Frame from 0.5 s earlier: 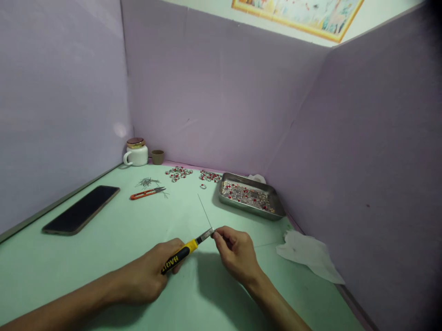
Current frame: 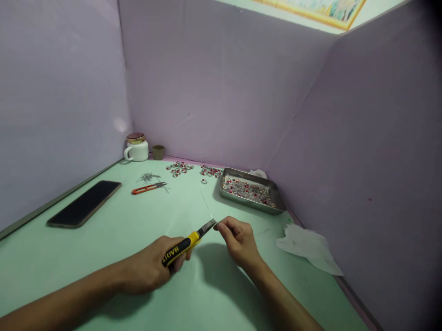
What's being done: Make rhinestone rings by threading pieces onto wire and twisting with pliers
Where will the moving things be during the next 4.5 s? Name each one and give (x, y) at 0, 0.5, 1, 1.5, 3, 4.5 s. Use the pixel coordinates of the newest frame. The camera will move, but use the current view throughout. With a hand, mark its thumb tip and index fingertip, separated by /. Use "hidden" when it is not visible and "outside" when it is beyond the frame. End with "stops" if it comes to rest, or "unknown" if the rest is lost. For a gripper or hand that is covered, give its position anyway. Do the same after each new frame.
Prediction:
yellow and black pliers: (187, 242) (188, 241) (188, 247) (187, 244) (187, 245) (178, 236)

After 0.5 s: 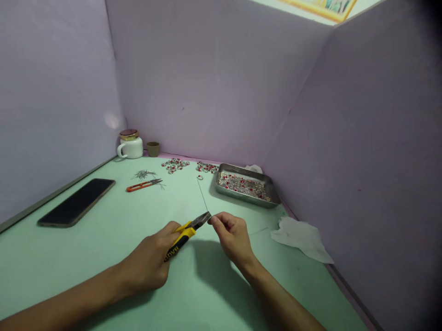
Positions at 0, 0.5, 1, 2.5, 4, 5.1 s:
yellow and black pliers: (183, 236) (183, 242) (183, 239) (182, 240) (173, 231) (181, 235)
left hand: (178, 260)/(188, 253) (170, 279)/(186, 265) (162, 272)/(186, 260) (169, 276)/(177, 266) (164, 264)/(176, 253) (174, 260)/(186, 250)

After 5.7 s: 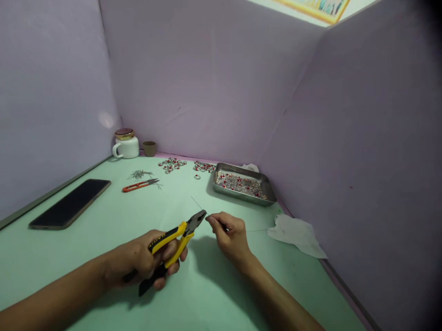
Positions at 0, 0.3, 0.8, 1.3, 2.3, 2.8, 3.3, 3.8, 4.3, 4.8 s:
yellow and black pliers: (175, 240) (177, 232) (175, 237) (177, 235) (178, 237) (179, 239) (175, 228) (175, 232) (171, 230) (173, 233)
left hand: (159, 275)/(166, 262) (167, 255)/(181, 245) (159, 272)/(168, 259) (166, 258)/(176, 253) (163, 273)/(169, 268) (164, 273)/(185, 258) (149, 263)/(176, 247) (153, 262)/(180, 244) (155, 262)/(175, 246) (163, 263)/(180, 250)
right hand: (211, 219)/(206, 225) (208, 222)/(203, 227) (212, 220)/(206, 221) (209, 222)/(206, 229) (212, 217)/(215, 224) (213, 221)/(217, 227) (223, 215)/(216, 219) (221, 218)/(213, 221) stops

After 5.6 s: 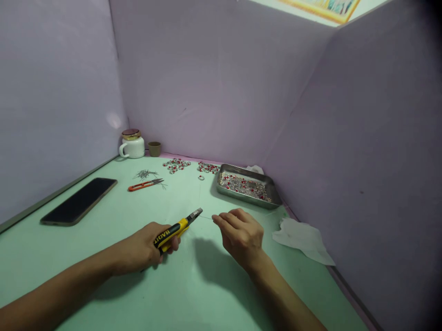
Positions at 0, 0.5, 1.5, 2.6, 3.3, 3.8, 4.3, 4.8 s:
yellow and black pliers: (175, 230) (178, 230) (184, 238) (184, 237) (184, 238) (183, 238) (182, 244) (182, 234)
left hand: (157, 260)/(173, 251) (160, 258)/(174, 249) (171, 262)/(201, 242) (161, 267)/(199, 244) (157, 270)/(190, 253) (162, 262)/(183, 255) (172, 276)/(178, 264) (170, 259)/(185, 250)
right hand: (221, 219)/(212, 218) (214, 214)/(210, 229) (216, 219)/(210, 234) (217, 216)/(214, 229) (218, 216)/(214, 229) (216, 219)/(211, 236) stops

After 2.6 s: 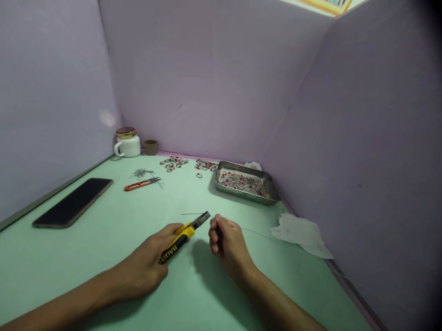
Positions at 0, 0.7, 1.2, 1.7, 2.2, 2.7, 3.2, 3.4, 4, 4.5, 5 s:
yellow and black pliers: (182, 236) (182, 237) (181, 237) (179, 244) (180, 234) (178, 237) (180, 235) (180, 231) (177, 240) (169, 237) (178, 230)
left hand: (159, 268)/(198, 243) (155, 271)/(188, 253) (160, 263)/(181, 255) (170, 277)/(176, 265) (168, 260)/(183, 250) (167, 269)/(173, 263) (170, 259)/(180, 254) (167, 254)/(185, 242) (165, 270)/(170, 258) (153, 265)/(159, 257) (164, 251)/(178, 244)
right hand: (216, 214)/(212, 228) (216, 214)/(213, 228) (214, 218)/(209, 235) (214, 218)/(208, 235) (212, 217)/(208, 233) (212, 217)/(207, 234) (212, 216)/(209, 230) (211, 217)/(208, 231) (213, 215)/(209, 232) (214, 214)/(203, 225) (205, 222)/(204, 225)

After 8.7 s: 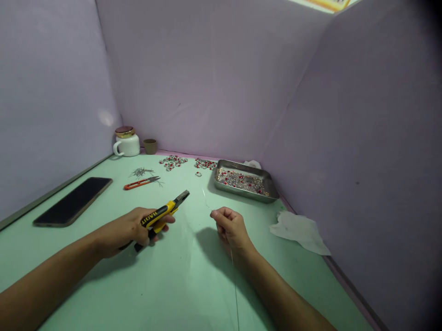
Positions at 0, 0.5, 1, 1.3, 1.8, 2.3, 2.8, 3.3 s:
yellow and black pliers: (161, 214) (174, 231) (175, 232) (175, 231) (172, 236) (177, 222) (176, 227) (174, 233)
long thin metal wire: (211, 211) (207, 217) (205, 219) (205, 219) (206, 214) (204, 214) (203, 214) (208, 213)
left hand: (145, 242)/(172, 223) (151, 262)/(173, 248) (151, 260)/(180, 244) (151, 258)/(174, 249) (161, 262)/(161, 255) (160, 249)/(180, 235) unknown
right hand: (212, 211)/(216, 218) (210, 222)/(210, 230) (208, 223)/(208, 232) (209, 224)/(208, 232) (209, 221)/(209, 229) (207, 220)/(209, 229) (206, 216)/(199, 224) (208, 214)/(204, 225)

